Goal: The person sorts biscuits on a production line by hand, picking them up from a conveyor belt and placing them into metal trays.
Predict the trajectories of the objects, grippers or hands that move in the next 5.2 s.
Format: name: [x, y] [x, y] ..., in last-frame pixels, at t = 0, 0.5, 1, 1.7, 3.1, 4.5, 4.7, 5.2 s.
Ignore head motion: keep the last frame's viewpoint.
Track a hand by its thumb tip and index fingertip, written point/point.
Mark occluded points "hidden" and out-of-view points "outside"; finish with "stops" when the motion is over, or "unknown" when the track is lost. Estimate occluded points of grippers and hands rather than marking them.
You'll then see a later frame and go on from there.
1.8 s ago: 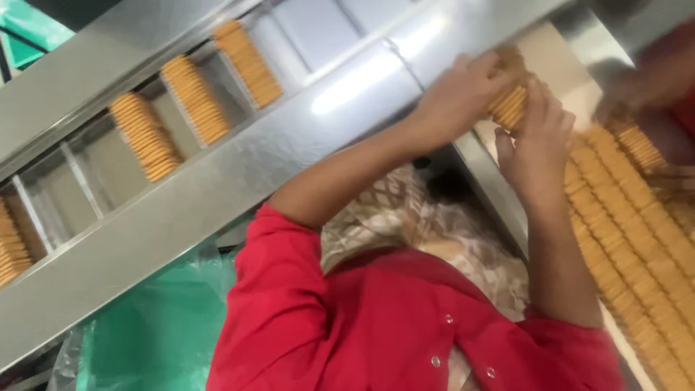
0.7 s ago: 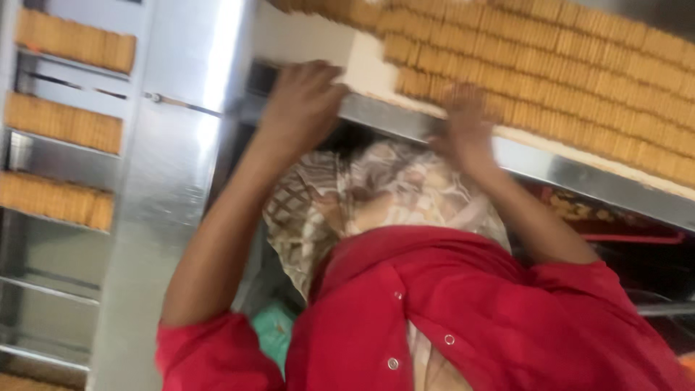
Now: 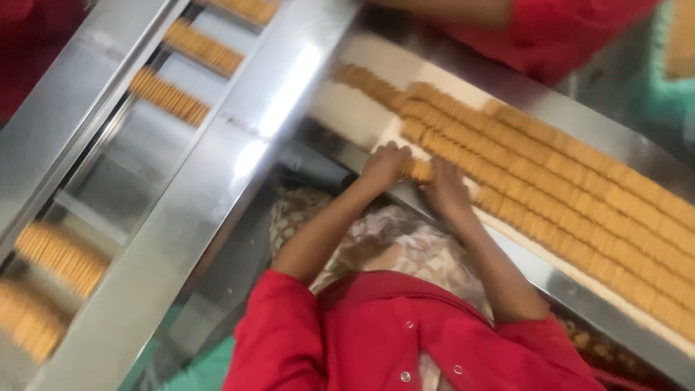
stack of golden biscuits: [419, 171] [199, 111] hidden hidden hidden hidden hidden hidden
stack of golden biscuits: hidden hidden [347, 159] [393, 152] [86, 131] hidden hidden hidden
stack of golden biscuits: hidden hidden hidden hidden hidden [197, 142] [81, 110] [92, 109]
left hand: [404, 170]/[407, 156] [200, 94]/[187, 77] unknown
right hand: [419, 188]/[432, 160] [224, 142]/[219, 95] [202, 162]/[208, 111] [415, 181]/[420, 160] [246, 191]/[242, 152] [214, 169]/[200, 128] [103, 134]/[106, 107] [215, 264]/[211, 209]

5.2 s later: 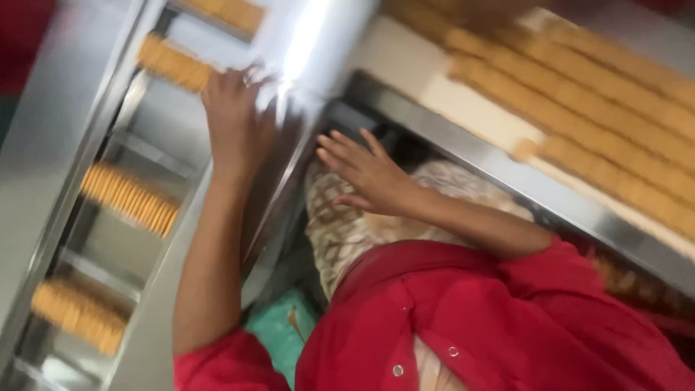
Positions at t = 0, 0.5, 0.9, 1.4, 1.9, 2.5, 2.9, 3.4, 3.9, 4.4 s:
stack of golden biscuits: [494, 87] [475, 79] [452, 81] [213, 44] [137, 98] hidden hidden hidden hidden hidden
stack of golden biscuits: hidden hidden hidden hidden [493, 144] [535, 134] [493, 130] [347, 133] [91, 124] hidden
left hand: [273, 100]/[270, 84] [431, 89]/[442, 54] [437, 99]/[445, 73] [214, 35]/[181, 7] [139, 27]/[130, 7] [463, 130]/[456, 118] [448, 123]/[456, 104] [341, 106]/[337, 78] [85, 89]/[69, 82] [384, 114]/[392, 93]
right hand: [337, 205]/[322, 151] [499, 100]/[499, 78] [461, 107]/[468, 75] [266, 67]/[248, 5] [246, 103]/[239, 41] [538, 167]/[557, 137] [505, 152]/[514, 121] [396, 133]/[378, 88] [177, 148]/[168, 103] [440, 140]/[471, 87]

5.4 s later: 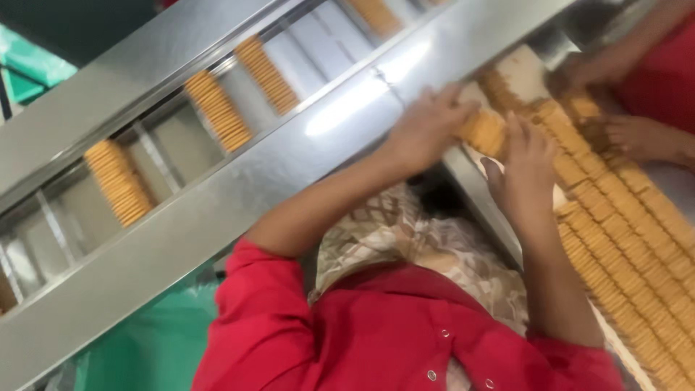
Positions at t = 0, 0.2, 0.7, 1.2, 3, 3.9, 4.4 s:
stack of golden biscuits: [484, 131] [379, 102] [292, 57] hidden hidden hidden hidden
stack of golden biscuits: hidden hidden hidden [602, 262] outside hidden hidden
stack of golden biscuits: hidden hidden hidden hidden [539, 180] [545, 218] [522, 198]
left hand: [459, 133]/[473, 104] [349, 109]/[356, 70] [276, 60]/[288, 37] [493, 226]/[507, 217] outside [506, 187]/[521, 178] [490, 194]/[506, 174]
right hand: [486, 165]/[508, 119] [399, 148]/[396, 95] [321, 100]/[322, 80] [494, 266]/[536, 234] [368, 39]/[382, 23] [557, 253]/[574, 241] [508, 214]/[542, 188]

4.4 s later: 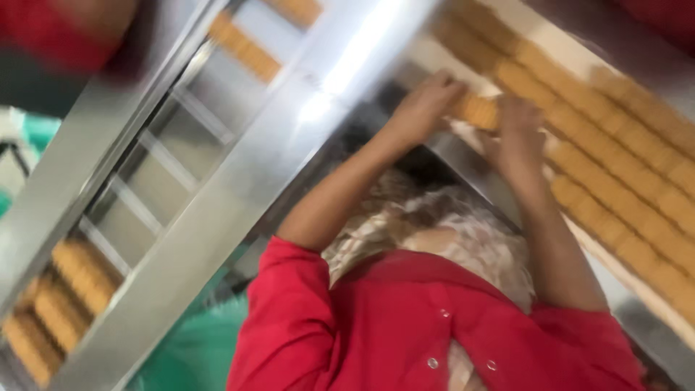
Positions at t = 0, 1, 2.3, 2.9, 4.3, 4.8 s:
small bunch of biscuits: hidden hidden [521, 157] [551, 181] hidden hidden
stack of golden biscuits: hidden hidden [580, 131] [551, 126] outside hidden
left hand: [447, 116]/[457, 91] [405, 111]/[414, 103] [512, 160]/[515, 147] [501, 135]/[518, 93] [270, 0]/outside [412, 161]/[423, 138]
right hand: [468, 131]/[493, 94] [446, 217]/[484, 174] [510, 170]/[531, 146] [517, 188]/[540, 158] [308, 27]/outside [487, 180]/[516, 147]

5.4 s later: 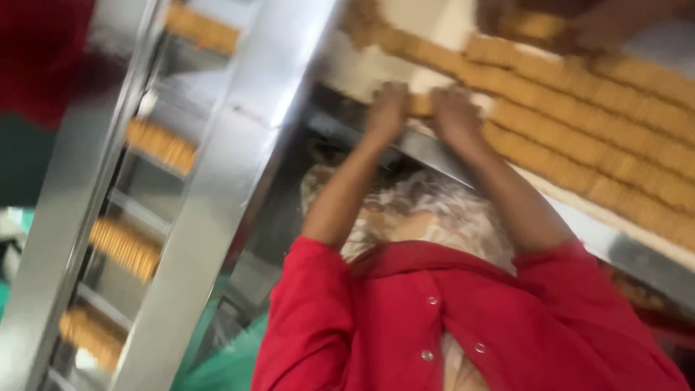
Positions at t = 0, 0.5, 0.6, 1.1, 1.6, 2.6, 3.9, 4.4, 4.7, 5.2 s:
stack of golden biscuits: [420, 105] [173, 90] [132, 73] [67, 89] hidden hidden hidden hidden hidden hidden
stack of golden biscuits: hidden hidden hidden [428, 122] [470, 124] [149, 91] hidden hidden hidden hidden
stack of golden biscuits: hidden hidden hidden hidden hidden hidden [423, 99] [390, 54] [228, 48] outside
left hand: [402, 108]/[404, 87] [192, 75]/[176, 61] [156, 63]/[138, 53] [158, 66]/[147, 45] [411, 146]/[411, 120] [162, 83]/[146, 56] [393, 93]/[398, 81] [368, 60]/[367, 43] [228, 58]/[214, 20] outside
right hand: [427, 124]/[435, 93] [242, 98]/[223, 58] [200, 91]/[182, 46] [193, 115]/[193, 66] [481, 171]/[497, 147] [217, 112]/[199, 89] [455, 102]/[457, 91] [397, 81]/[405, 39] [246, 76]/[231, 25] [258, 1]/outside

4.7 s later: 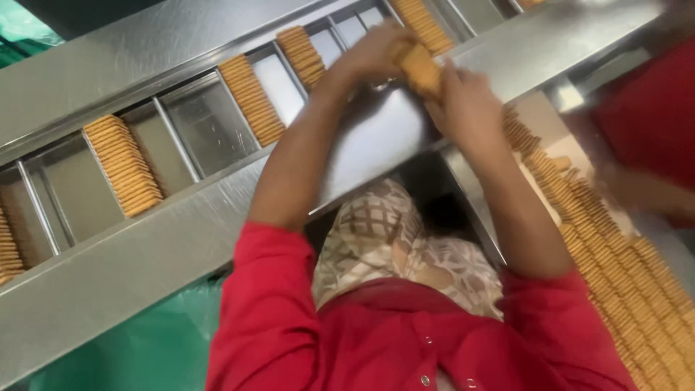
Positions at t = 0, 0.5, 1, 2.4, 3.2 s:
stack of golden biscuits: [420, 70] [464, 26] hidden hidden hidden
stack of golden biscuits: hidden hidden [550, 280] [503, 221] [253, 96]
left hand: [405, 74]/[418, 41] outside [469, 216]/[494, 203] [478, 206]/[485, 185] [319, 87]/[324, 87]
right hand: [427, 101]/[448, 60] [459, 51]/[476, 39] [449, 246]/[493, 223] [496, 240]/[525, 211] [336, 237]/[354, 193]

